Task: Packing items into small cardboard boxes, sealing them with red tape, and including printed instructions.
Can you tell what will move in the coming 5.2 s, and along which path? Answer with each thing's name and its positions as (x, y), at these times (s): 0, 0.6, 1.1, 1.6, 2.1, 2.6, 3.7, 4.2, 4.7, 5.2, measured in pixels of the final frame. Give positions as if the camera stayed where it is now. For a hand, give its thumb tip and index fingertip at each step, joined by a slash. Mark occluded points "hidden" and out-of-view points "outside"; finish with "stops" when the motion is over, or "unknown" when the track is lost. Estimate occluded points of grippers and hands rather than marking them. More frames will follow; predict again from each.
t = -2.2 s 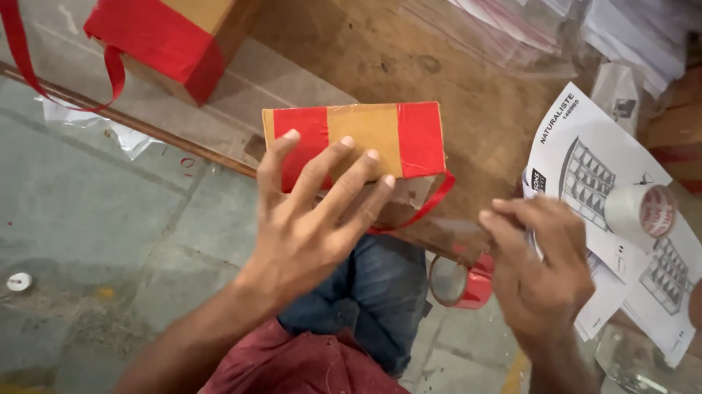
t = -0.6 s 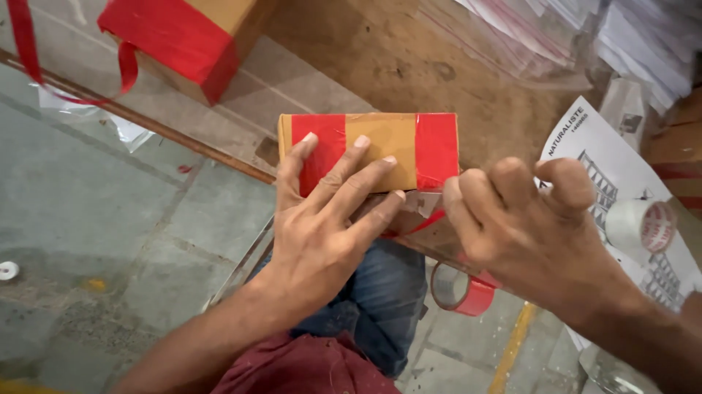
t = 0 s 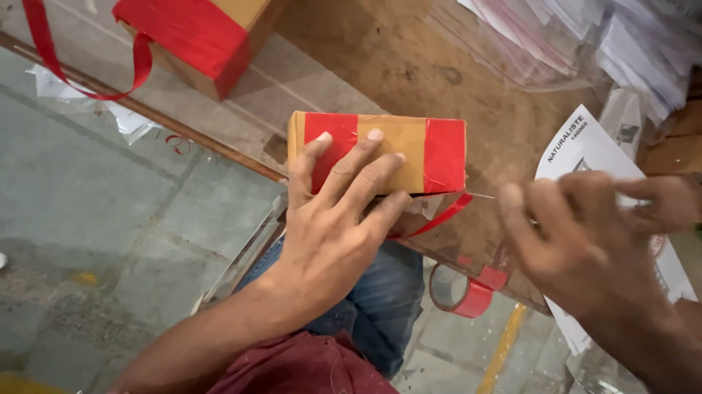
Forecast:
metal cutter blade: (487, 197) (391, 186) (379, 183) (390, 184) (385, 185) (378, 185) (562, 126) (528, 124) (502, 123) (502, 123)
left hand: (386, 218)/(397, 196) (335, 197)/(329, 91) (330, 195)/(328, 93) (331, 191)/(327, 93) (329, 194)/(326, 93) (333, 194)/(328, 96) (352, 215)/(336, 94) (340, 197)/(363, 96) (328, 201)/(362, 66) (340, 195)/(320, 37)
right hand: (530, 219)/(517, 198) (422, 225)/(408, 183) (397, 224)/(396, 179) (429, 221)/(411, 178) (406, 219)/(402, 178) (407, 223)/(401, 180) (568, 152)/(570, 141) (448, 185)/(443, 128) (401, 202)/(360, 109) (451, 108)/(411, 37)

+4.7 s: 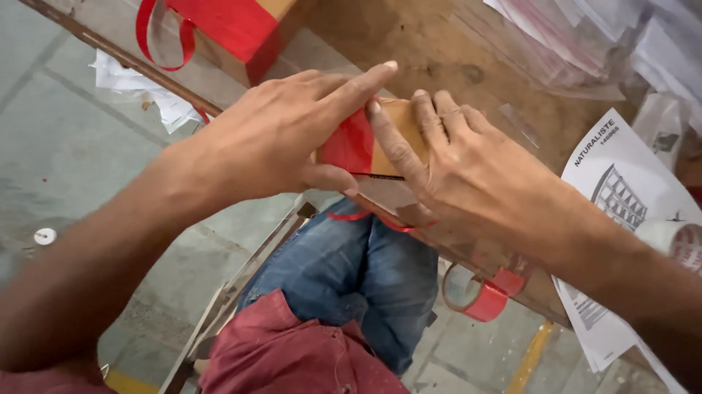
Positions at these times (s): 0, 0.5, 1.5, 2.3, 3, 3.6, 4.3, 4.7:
small cardboard box with red tape and ribbon: (389, 142) (400, 135) (415, 136) (412, 141) (408, 145) (409, 123) (479, 140) (473, 139)
left hand: (349, 192)/(389, 59) (361, 186)/(350, 27) (367, 168)/(395, 125) (347, 197)/(399, 145) (351, 185)/(389, 173) (370, 167)/(386, 149) (430, 187)/(453, 175) (432, 189)/(455, 173)
right hand: (421, 198)/(384, 103) (475, 104)/(438, 32) (469, 186)/(440, 125) (436, 191)/(417, 143) (435, 194)/(415, 155) (460, 169)/(449, 109) (502, 287)/(511, 282) (511, 287)/(507, 280)

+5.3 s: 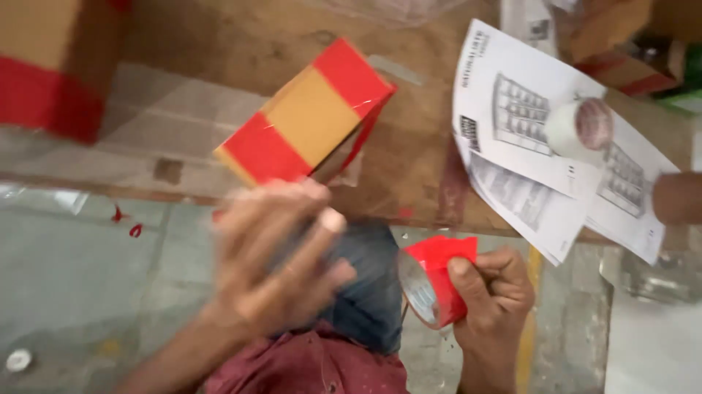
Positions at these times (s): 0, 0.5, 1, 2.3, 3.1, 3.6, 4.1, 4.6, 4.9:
small cardboard box with red tape and ribbon: (307, 123) (307, 123) (307, 123) (300, 118) (307, 107) (304, 90) (299, 80) (301, 77) (313, 84)
red tape roll: (434, 285) (341, 283) (322, 217) (327, 216) (325, 196) (264, 137) (321, 180) (315, 191) (314, 188)
left hand: (350, 261)/(332, 218) (321, 259)/(327, 230) (254, 98)/(257, 107) (290, 226)/(254, 106) (262, 195)/(260, 125) (290, 157)/(192, 40) (295, 154)/(233, 57) (274, 153)/(271, 91) (270, 161)/(291, 96)
right hand: (464, 267)/(478, 277) (359, 326)/(397, 211) (320, 195)/(315, 188) (309, 197)/(305, 193) (307, 169)/(300, 168) (207, 72)/(214, 90) (288, 126)/(286, 136) (286, 136)/(279, 144) (324, 146)/(308, 109)

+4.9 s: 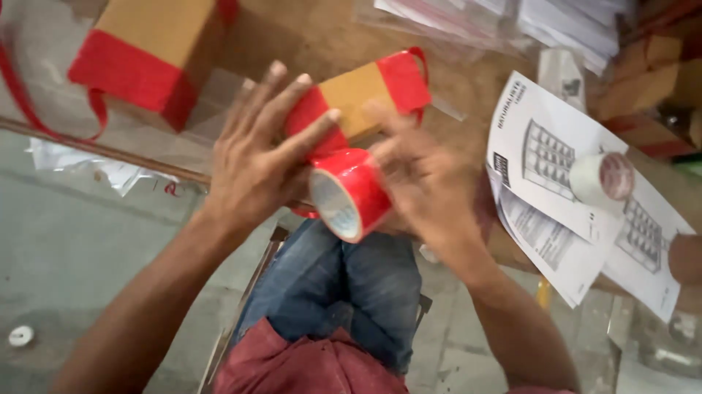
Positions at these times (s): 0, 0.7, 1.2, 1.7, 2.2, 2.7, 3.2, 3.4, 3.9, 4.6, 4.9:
small cardboard box with red tape and ribbon: (356, 104) (348, 113) (339, 119) (350, 132) (325, 107) (324, 97) (335, 91) stops
red tape roll: (350, 195) (339, 199) (330, 199) (331, 211) (324, 180) (328, 177) (327, 179) (326, 179) (330, 178) (330, 182) (332, 184)
metal cutter blade: (446, 107) (422, 197) (410, 251) (351, 133) (358, 93) (359, 114) (368, 98) (374, 92) (357, 101) (348, 100) (334, 100)
left hand: (307, 168)/(339, 113) (281, 173)/(301, 120) (347, 220)/(261, 153) (348, 211)/(272, 143) (327, 188)/(298, 115) (332, 179)/(306, 109) (304, 134)/(303, 114) (303, 129)/(299, 113) (307, 127)/(288, 125) (308, 131)/(274, 112) (308, 131)/(272, 110)
right hand: (369, 158)/(354, 125) (405, 248)/(432, 209) (426, 248)/(428, 251) (367, 144)/(364, 127) (367, 95)/(360, 89) (376, 101)/(373, 90) (351, 89)/(367, 88) (342, 99)/(359, 100) (322, 117)/(337, 100) (321, 113)/(326, 100) (312, 110)/(322, 89)

